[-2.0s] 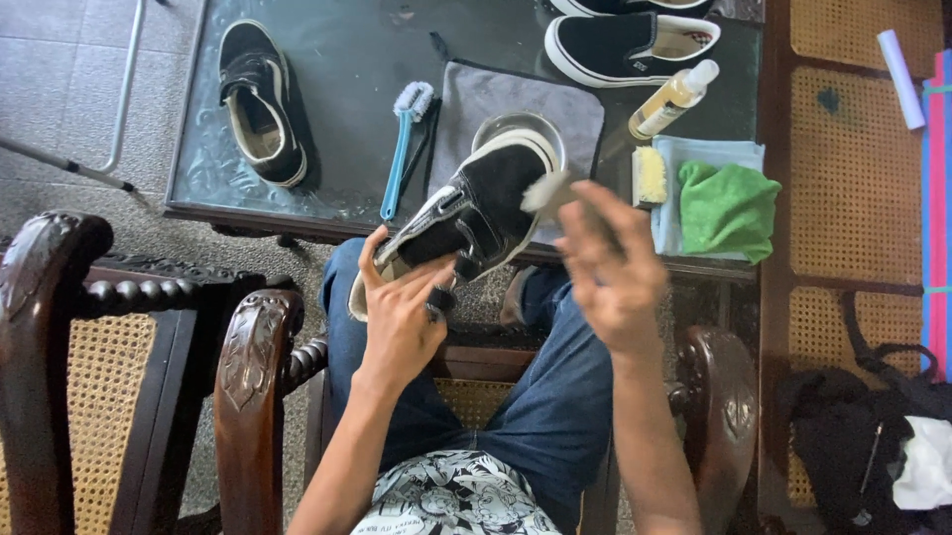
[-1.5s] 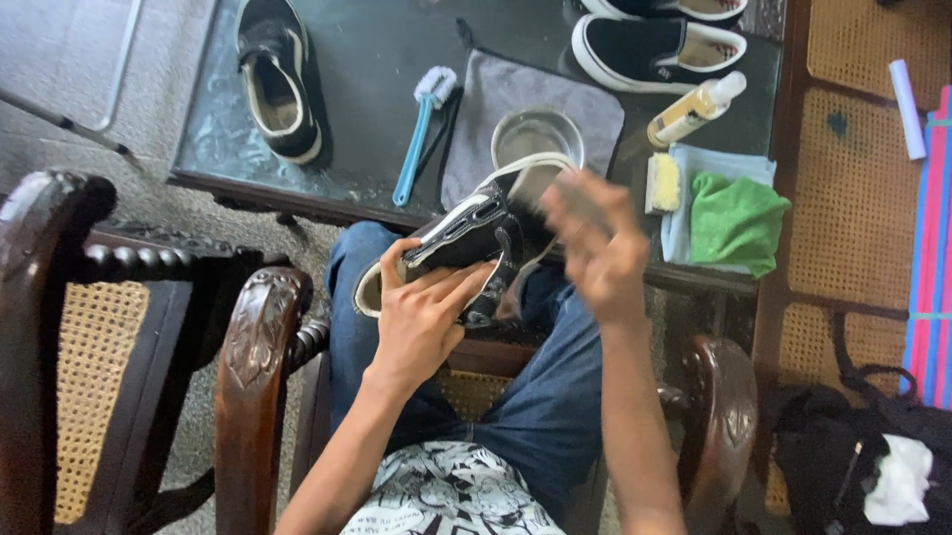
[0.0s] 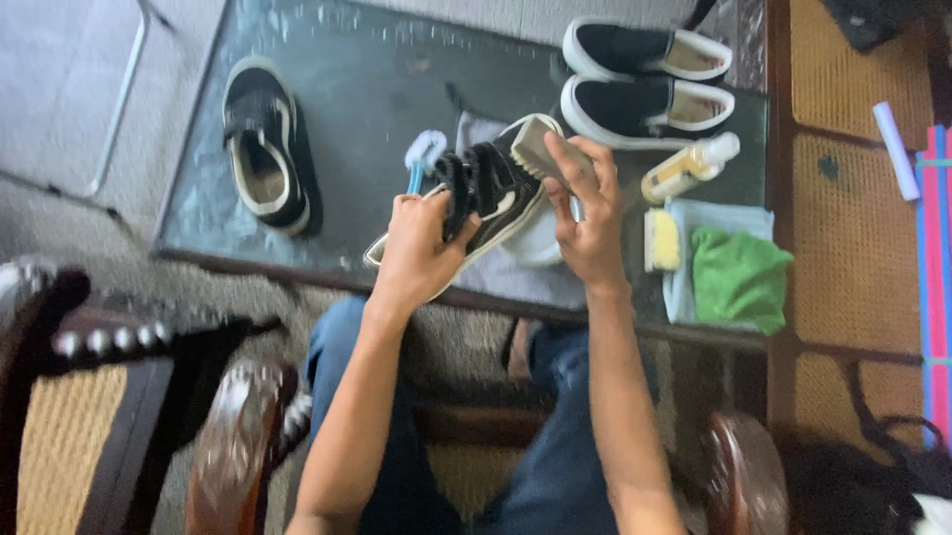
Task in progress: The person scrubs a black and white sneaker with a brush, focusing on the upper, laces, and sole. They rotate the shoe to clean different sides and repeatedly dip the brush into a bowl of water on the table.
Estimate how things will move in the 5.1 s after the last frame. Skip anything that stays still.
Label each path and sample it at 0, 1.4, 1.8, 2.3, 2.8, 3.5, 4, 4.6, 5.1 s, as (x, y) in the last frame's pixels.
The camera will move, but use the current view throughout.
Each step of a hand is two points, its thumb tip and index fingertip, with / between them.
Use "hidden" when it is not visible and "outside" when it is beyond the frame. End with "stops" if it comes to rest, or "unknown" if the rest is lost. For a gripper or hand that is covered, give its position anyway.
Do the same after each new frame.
black and white velcro sneaker: (473, 196) (485, 159) (491, 175) (486, 208) (480, 223) (470, 243) (467, 243) (472, 245) (459, 242)
gray block brush with pale bristles: (547, 155) (570, 104) (538, 142) (548, 164) (567, 168) (526, 252) (519, 225) (510, 256) (539, 241)
left hand: (478, 222)/(457, 230) (481, 206)/(489, 198) (489, 214)/(485, 226) (483, 229)/(489, 219) (480, 254)/(466, 220) (438, 257)/(440, 237) (444, 247)/(447, 228) (430, 250)/(449, 243) (463, 264)/(444, 253)
right hand: (552, 174)/(553, 129) (564, 125)/(555, 94) (538, 161)/(521, 134) (550, 183)/(533, 153) (563, 187)/(551, 154) (525, 266)/(506, 254) (518, 245)/(504, 227) (513, 270)/(504, 256) (542, 262)/(544, 236)

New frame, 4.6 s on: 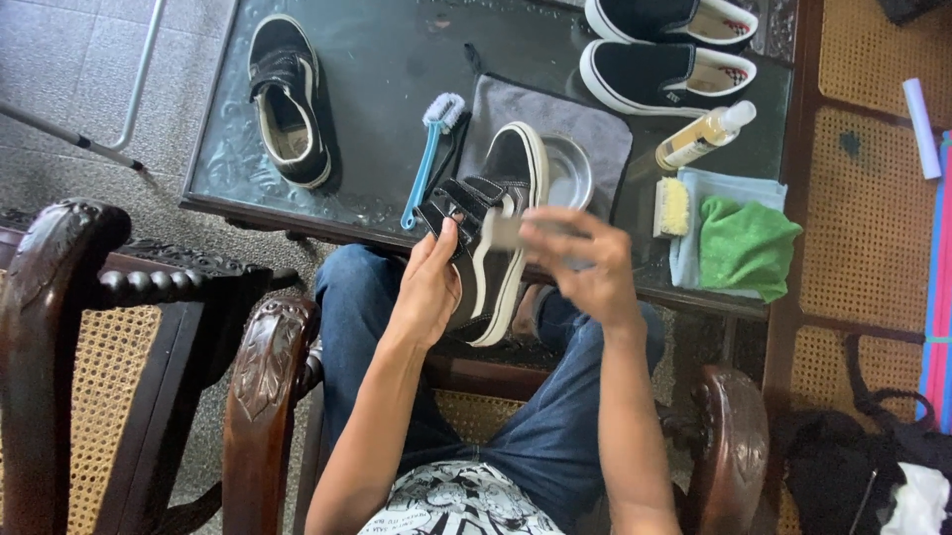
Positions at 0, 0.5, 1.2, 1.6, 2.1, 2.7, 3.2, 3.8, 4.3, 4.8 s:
black and white velcro sneaker: (488, 226) (476, 221) (482, 258) (472, 262) (483, 257) (466, 248) (478, 247) (492, 228) (495, 244) (472, 243)
gray block brush with pale bristles: (524, 233) (552, 218) (542, 232) (561, 219) (557, 251) (562, 213) (588, 167) (603, 251) (637, 246) (601, 285)
left hand: (448, 229)/(465, 224) (479, 241)/(462, 231) (492, 347)/(551, 284) (488, 328)/(553, 298) (499, 337)/(553, 300) (472, 316)/(529, 271) (479, 322)/(535, 278) (435, 207)/(451, 199) (502, 271)/(486, 224) (496, 277)/(463, 228)
right hand: (527, 247)/(519, 232) (554, 238)/(557, 213) (541, 250)/(530, 233) (564, 234)/(548, 218) (552, 270)/(548, 260) (565, 225)/(565, 210) (583, 184)/(584, 163) (618, 262)/(578, 240) (651, 272)/(662, 236) (594, 310)/(629, 276)

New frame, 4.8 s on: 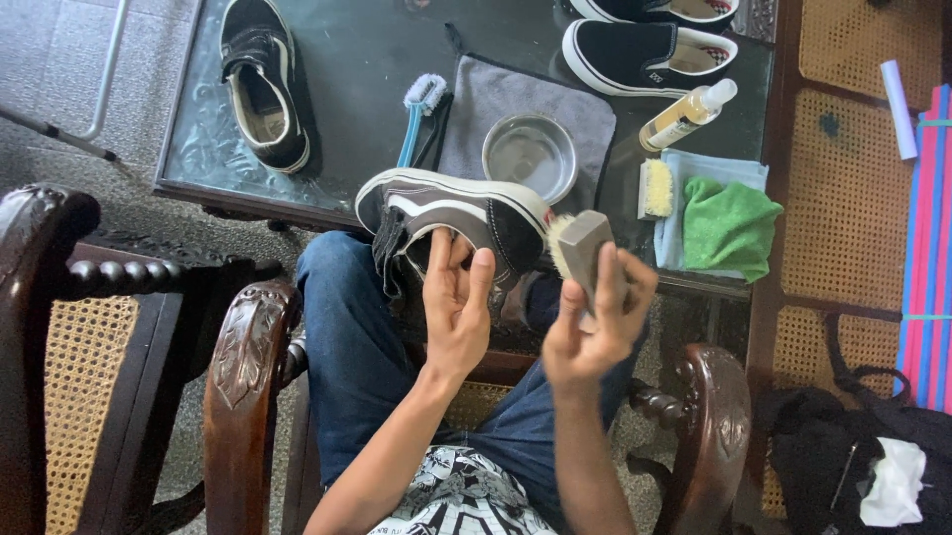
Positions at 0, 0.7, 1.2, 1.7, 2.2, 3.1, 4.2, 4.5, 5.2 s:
black and white velcro sneaker: (454, 220) (441, 207) (448, 211) (449, 215) (442, 220) (404, 207) (444, 202) (457, 210) (471, 236)
gray block brush with pale bristles: (583, 256) (517, 251) (509, 252) (524, 265) (546, 222) (498, 250) (509, 261) (517, 259) (502, 246)
left hand: (479, 254)/(445, 205) (465, 224)/(469, 192) (457, 226)/(450, 198) (423, 224)/(420, 207) (433, 234)/(416, 201) (452, 246)/(418, 197) (417, 213)/(412, 189) (420, 221)/(418, 204) (431, 280)/(460, 248)
right hand: (577, 282)/(611, 245) (519, 271)/(490, 248) (506, 276)/(476, 243) (517, 287)/(539, 256) (536, 244)/(543, 215) (498, 278)/(485, 233) (500, 278)/(501, 258) (513, 273)/(523, 255) (504, 274)/(480, 277)

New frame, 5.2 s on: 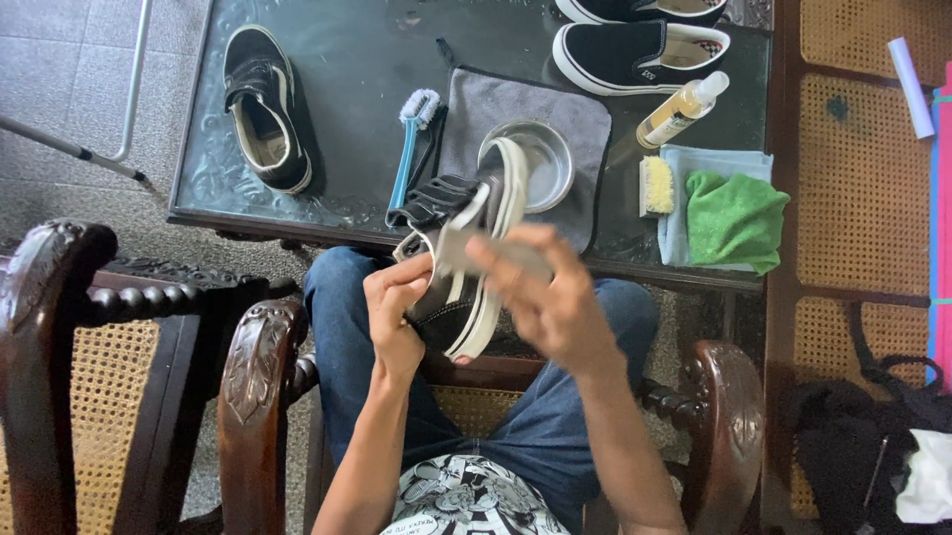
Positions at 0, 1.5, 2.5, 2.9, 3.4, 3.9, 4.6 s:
black and white velcro sneaker: (464, 245) (480, 233) (473, 237) (459, 232) (455, 248) (464, 251) (398, 193)
gray block brush with pale bristles: (488, 254) (536, 253) (558, 178) (526, 251) (510, 245) (505, 233) (487, 244)
left hand: (426, 290)/(454, 258) (506, 342)/(476, 359) (493, 341)/(466, 358) (486, 335)/(460, 359) (472, 335)/(456, 346) (475, 334)/(464, 338) (437, 251)/(430, 257)
right hand: (494, 281)/(466, 285) (531, 271)/(535, 243) (561, 210)/(553, 154) (537, 269)/(518, 201) (519, 275)/(495, 218) (527, 269)/(508, 211) (488, 252)/(492, 206)

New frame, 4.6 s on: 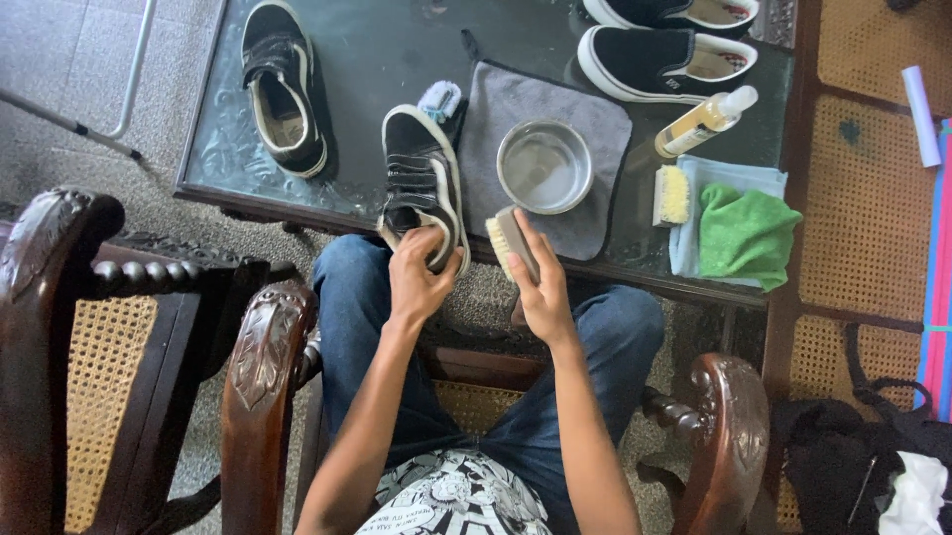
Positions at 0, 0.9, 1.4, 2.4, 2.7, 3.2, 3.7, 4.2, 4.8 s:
black and white velcro sneaker: (421, 186) (431, 188) (434, 198) (435, 203) (429, 218) (425, 220) (417, 222) (398, 224) (399, 199)
gray block brush with pale bristles: (510, 244) (421, 194) (432, 186) (429, 221) (443, 214) (443, 197) (440, 222) (422, 291) (447, 259)
left hand: (455, 247)/(448, 253) (425, 272)/(419, 232) (442, 254)/(426, 222) (443, 280)/(416, 223) (460, 289)/(431, 231) (459, 299)/(432, 228) (380, 268)/(405, 226) (311, 242)/(387, 205) (326, 232)/(396, 194)
right hand: (511, 252)/(518, 205) (430, 213)/(407, 182) (440, 208)/(418, 169) (438, 240)/(416, 198) (452, 238)/(430, 194) (453, 222)/(432, 179) (452, 247)/(421, 205) (432, 305)/(385, 272) (457, 280)/(437, 232)

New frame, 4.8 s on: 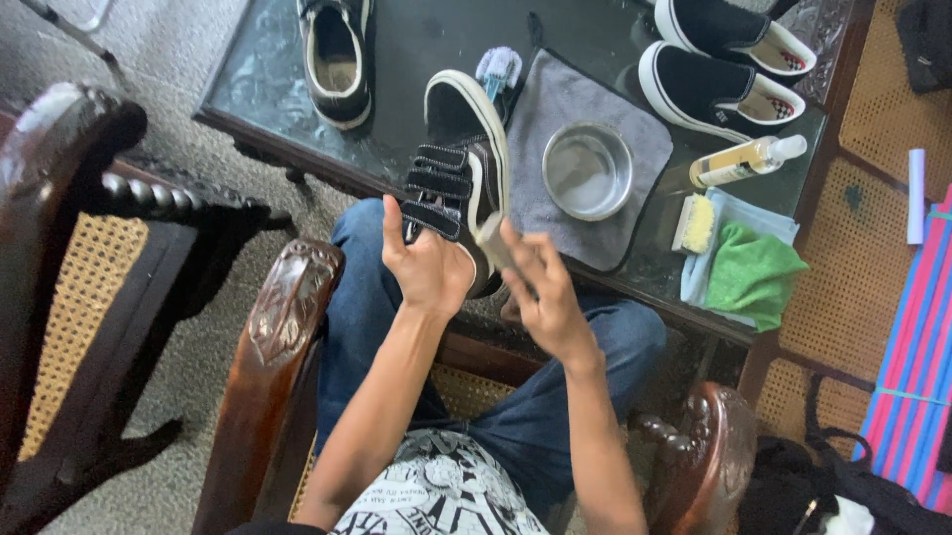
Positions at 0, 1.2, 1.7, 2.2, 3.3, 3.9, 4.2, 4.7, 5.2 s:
black and white velcro sneaker: (458, 175) (495, 227) (501, 240) (526, 248) (502, 256) (508, 252) (497, 249) (498, 259) (499, 263)
gray block brush with pale bristles: (503, 248) (552, 210) (666, 236) (692, 274) (568, 263) (553, 272) (580, 251) (568, 269) (595, 263)
left hand: (380, 195)/(453, 169) (507, 314)/(524, 265) (479, 302)/(521, 282) (533, 319)/(539, 281) (449, 281)/(514, 240) (511, 281)/(551, 270) (452, 262)/(530, 257) (503, 274)/(542, 267) (488, 280)/(536, 264)
right hand: (505, 271)/(501, 219) (551, 242)/(545, 206) (631, 243)/(651, 217) (607, 239)/(637, 237) (586, 279)/(591, 232) (561, 299)/(573, 247) (591, 281)/(610, 233) (571, 274)/(562, 246) (608, 273)/(597, 241)

